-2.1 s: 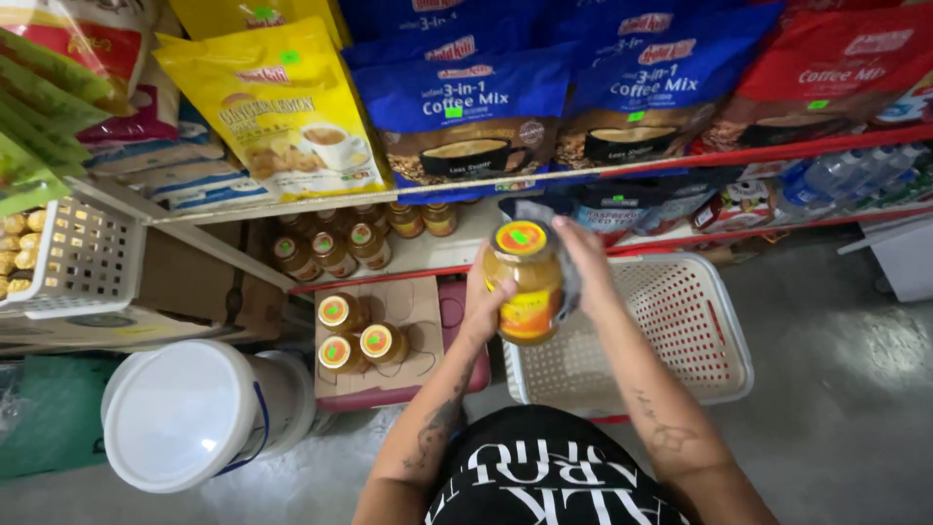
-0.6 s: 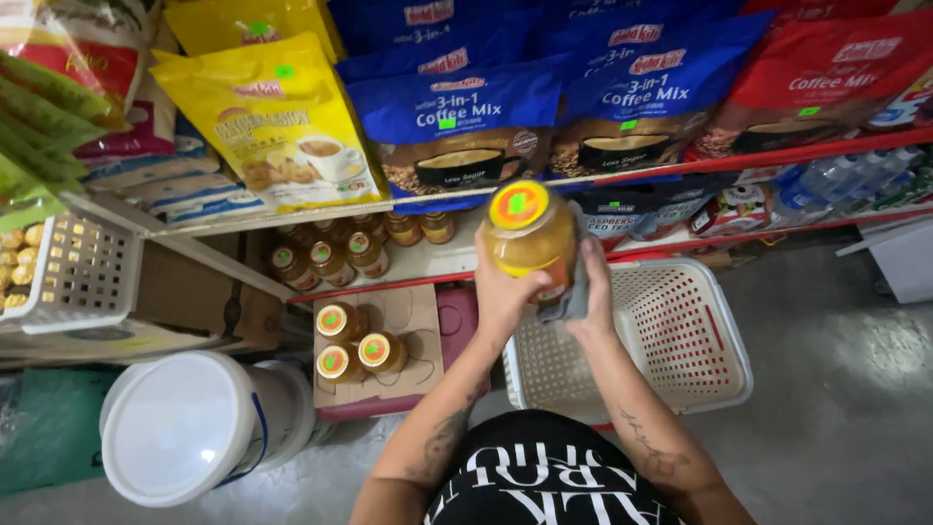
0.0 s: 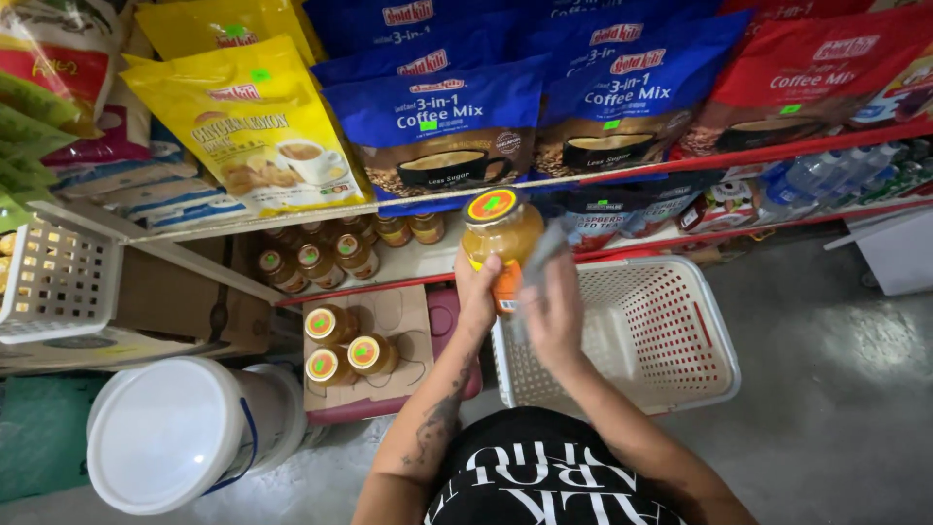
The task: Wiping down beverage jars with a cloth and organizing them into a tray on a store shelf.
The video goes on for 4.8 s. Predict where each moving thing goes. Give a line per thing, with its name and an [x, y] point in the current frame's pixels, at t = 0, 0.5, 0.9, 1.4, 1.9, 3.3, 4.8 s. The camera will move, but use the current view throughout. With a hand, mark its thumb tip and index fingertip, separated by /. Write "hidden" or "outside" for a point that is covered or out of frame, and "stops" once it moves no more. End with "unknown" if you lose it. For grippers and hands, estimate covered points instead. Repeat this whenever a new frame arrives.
glass honey tea jar with yellow-orange label: [503, 248] [524, 251] [509, 250] [541, 268] [501, 265] [481, 278] [457, 279]
gray cleaning cloth: [538, 265] [560, 316] [550, 248] [545, 332] [546, 267] [504, 232] [498, 349]
left hand: [493, 258]/[489, 229] [494, 264]/[483, 199] [494, 250]/[501, 222] [520, 287]/[506, 213] [482, 263]/[491, 233] [464, 267]/[472, 241] [479, 312]/[443, 269]
right hand: [544, 274]/[554, 234] [571, 252]/[535, 240] [561, 258]/[567, 227] [580, 261]/[546, 245] [534, 271]/[560, 215] [515, 223]/[510, 215] [474, 326]/[477, 296]

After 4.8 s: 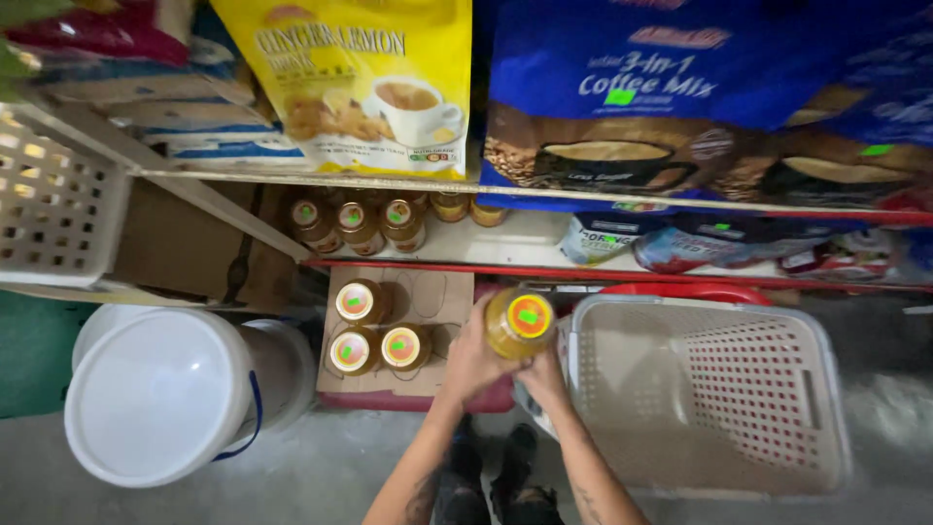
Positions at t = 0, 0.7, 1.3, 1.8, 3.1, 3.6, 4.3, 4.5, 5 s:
glass honey tea jar with yellow-orange label: [519, 324] [522, 268] hidden hidden [515, 228] stops
glass honey tea jar with yellow-orange label: [407, 347] [407, 347] [407, 347] [407, 347] [424, 390] [480, 358] [661, 362] [740, 438] [752, 421]
gray cleaning cloth: [534, 401] [511, 306] [512, 314] hidden [429, 378] [527, 367] [737, 401] [777, 382] [735, 502]
left hand: [529, 362]/[491, 293] [523, 279]/[508, 246] [512, 277]/[510, 266] [510, 271]/[512, 263] [441, 411]/[406, 361] [507, 408]/[458, 328] [688, 402]/[642, 333] [787, 476]/[722, 370] outside/[787, 391]
right hand: [507, 363]/[519, 326] [515, 274]/[536, 257] [528, 280]/[541, 273] [532, 267]/[546, 259] [420, 410]/[424, 368] [542, 402]/[533, 356] [718, 430]/[744, 384] [806, 333]/[762, 296] [786, 392]/[736, 366]

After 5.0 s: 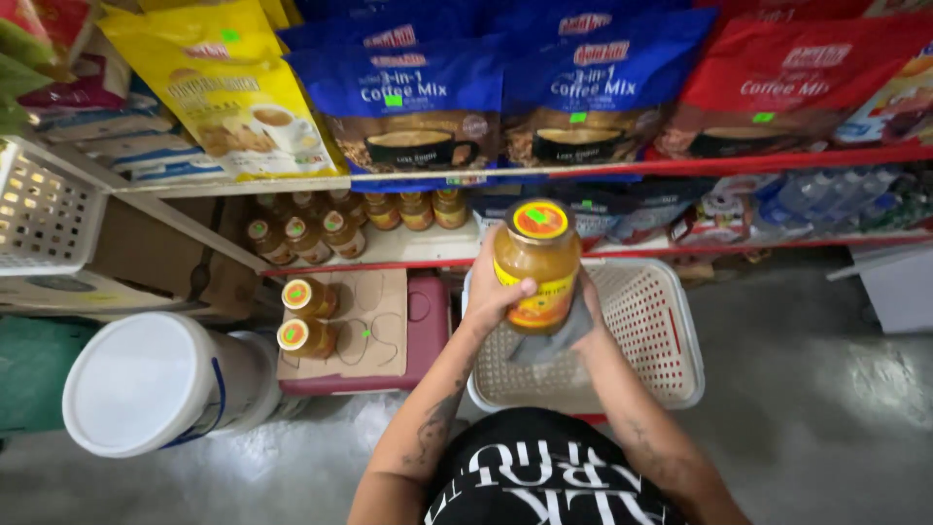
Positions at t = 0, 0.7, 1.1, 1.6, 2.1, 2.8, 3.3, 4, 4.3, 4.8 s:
glass honey tea jar with yellow-orange label: [536, 265] [453, 237] [462, 263] [471, 238] [489, 270] [499, 240] [483, 262] [464, 233] [473, 246] [488, 264]
gray cleaning cloth: [554, 334] [489, 209] [510, 294] [517, 252] [525, 242] [512, 315] [527, 261] [511, 266] [516, 252] [535, 255]
left hand: [536, 275]/[514, 221] [455, 248]/[453, 220] [432, 256]/[441, 220] [478, 259]/[448, 209] [471, 274]/[471, 233] [473, 253]/[456, 198] [473, 260]/[474, 223] [431, 245]/[446, 215] [433, 240]/[457, 216] [470, 270]/[473, 223]
right hand: [570, 257]/[547, 250] [484, 234]/[497, 220] [509, 233]/[490, 226] [536, 241]/[519, 221] [530, 212]/[512, 207] [537, 248]/[513, 233] [529, 227]/[525, 214] [527, 257]/[495, 231] [528, 230]/[512, 222] [557, 222]/[534, 209]

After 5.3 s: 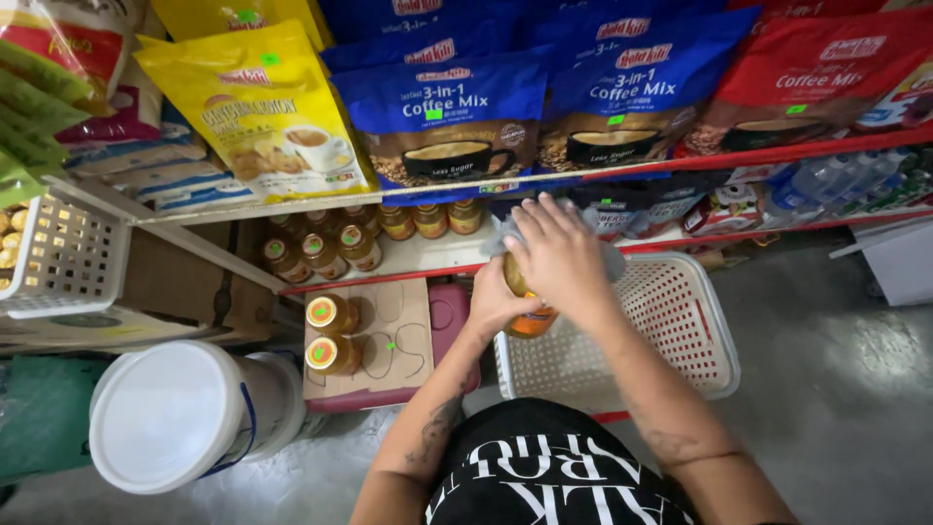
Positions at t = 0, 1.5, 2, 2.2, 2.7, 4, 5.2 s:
glass honey tea jar with yellow-orange label: [528, 289] [545, 258] [534, 239] [525, 243] [529, 236] [548, 258] [465, 258]
gray cleaning cloth: [561, 241] [578, 225] [573, 286] [573, 235] [550, 236] [574, 203] [493, 329]
left hand: [549, 300]/[524, 258] [541, 260]/[528, 217] [490, 245]/[498, 216] [498, 241]/[512, 215] [529, 249]/[523, 222] [545, 260]/[537, 210] [424, 269]/[444, 209]
right hand: [510, 241]/[520, 210] [592, 210]/[564, 192] [586, 238]/[562, 225] [578, 238]/[561, 226] [536, 247]/[556, 215] [592, 198]/[579, 178] [517, 239]/[484, 231]

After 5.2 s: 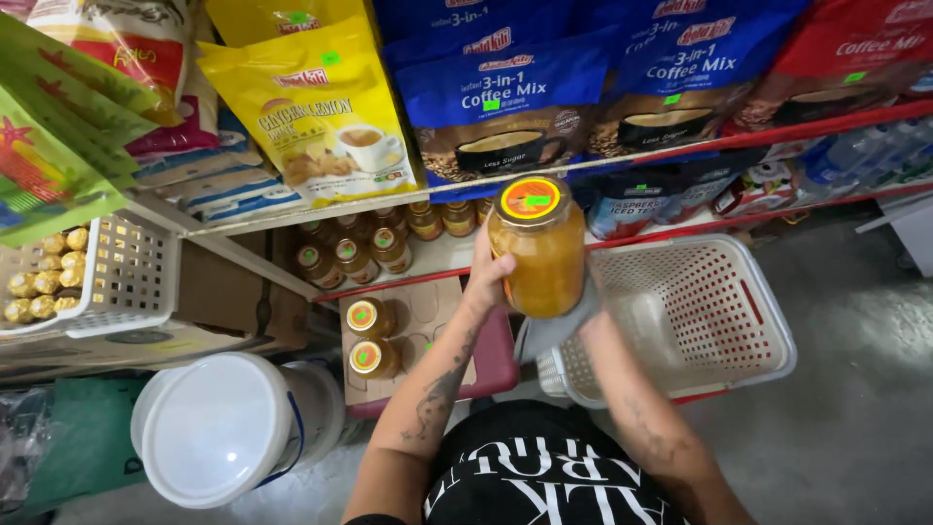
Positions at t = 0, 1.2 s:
glass honey tea jar with yellow-orange label: [538, 248] [652, 248]
gray cleaning cloth: [564, 319] [650, 322]
left hand: [512, 258]/[518, 198] [636, 278]/[598, 204]
right hand: [586, 227]/[548, 220] [705, 248]/[661, 232]

